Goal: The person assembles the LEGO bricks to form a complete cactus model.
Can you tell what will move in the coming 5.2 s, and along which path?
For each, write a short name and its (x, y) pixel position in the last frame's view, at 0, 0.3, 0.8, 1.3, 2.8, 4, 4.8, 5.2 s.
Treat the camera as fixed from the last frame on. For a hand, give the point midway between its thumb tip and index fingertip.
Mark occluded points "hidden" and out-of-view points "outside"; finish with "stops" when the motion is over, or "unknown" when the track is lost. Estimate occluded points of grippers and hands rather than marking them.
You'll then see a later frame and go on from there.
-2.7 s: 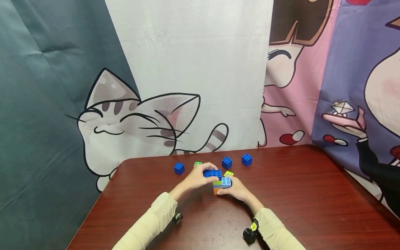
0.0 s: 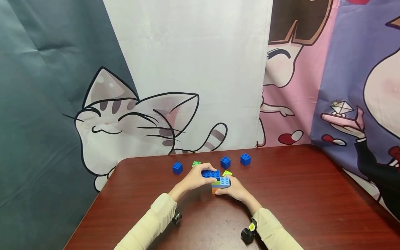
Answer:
left hand: (217, 177) (217, 177) (216, 176) (216, 176) (206, 167) (191, 163) (180, 161) (176, 164)

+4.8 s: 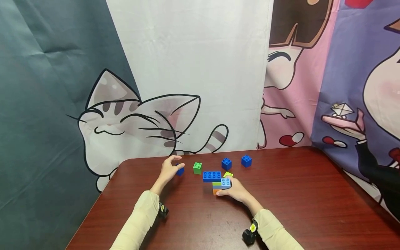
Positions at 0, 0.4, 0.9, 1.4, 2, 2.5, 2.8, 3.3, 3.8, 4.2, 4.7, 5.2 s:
small blue 2x2 brick: (179, 170) (179, 169) (179, 169) (179, 169) (179, 168) (179, 169) (179, 169) (178, 167) (181, 165) (185, 165) (194, 167) (197, 168)
left hand: (181, 162) (177, 165) (177, 166) (177, 167) (178, 169) (177, 169) (176, 169) (176, 167) (180, 165) (185, 165) (194, 167) (198, 168)

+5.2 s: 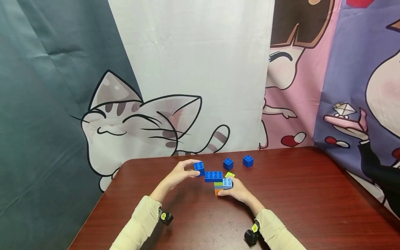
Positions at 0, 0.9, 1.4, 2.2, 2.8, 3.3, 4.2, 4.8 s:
left hand: (200, 168) (205, 168) (206, 170) (208, 172) stops

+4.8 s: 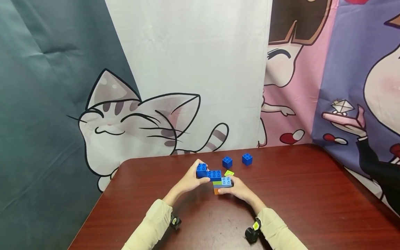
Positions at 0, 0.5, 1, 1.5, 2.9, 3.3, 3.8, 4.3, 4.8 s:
small lime green brick: (229, 174) (229, 174) (229, 174) (229, 174) (230, 175) (230, 176) (235, 175) (239, 173) (235, 174)
right hand: (220, 186) (226, 176) (233, 172) (231, 172) (228, 176) (227, 178) (231, 177) (235, 175) (231, 172)

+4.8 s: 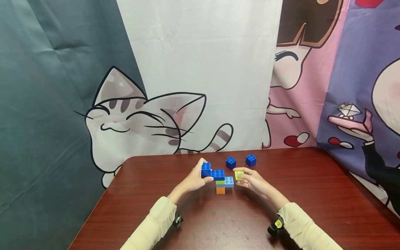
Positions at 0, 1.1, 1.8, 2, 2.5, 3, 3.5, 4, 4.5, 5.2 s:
right hand: (235, 173) (230, 176) stops

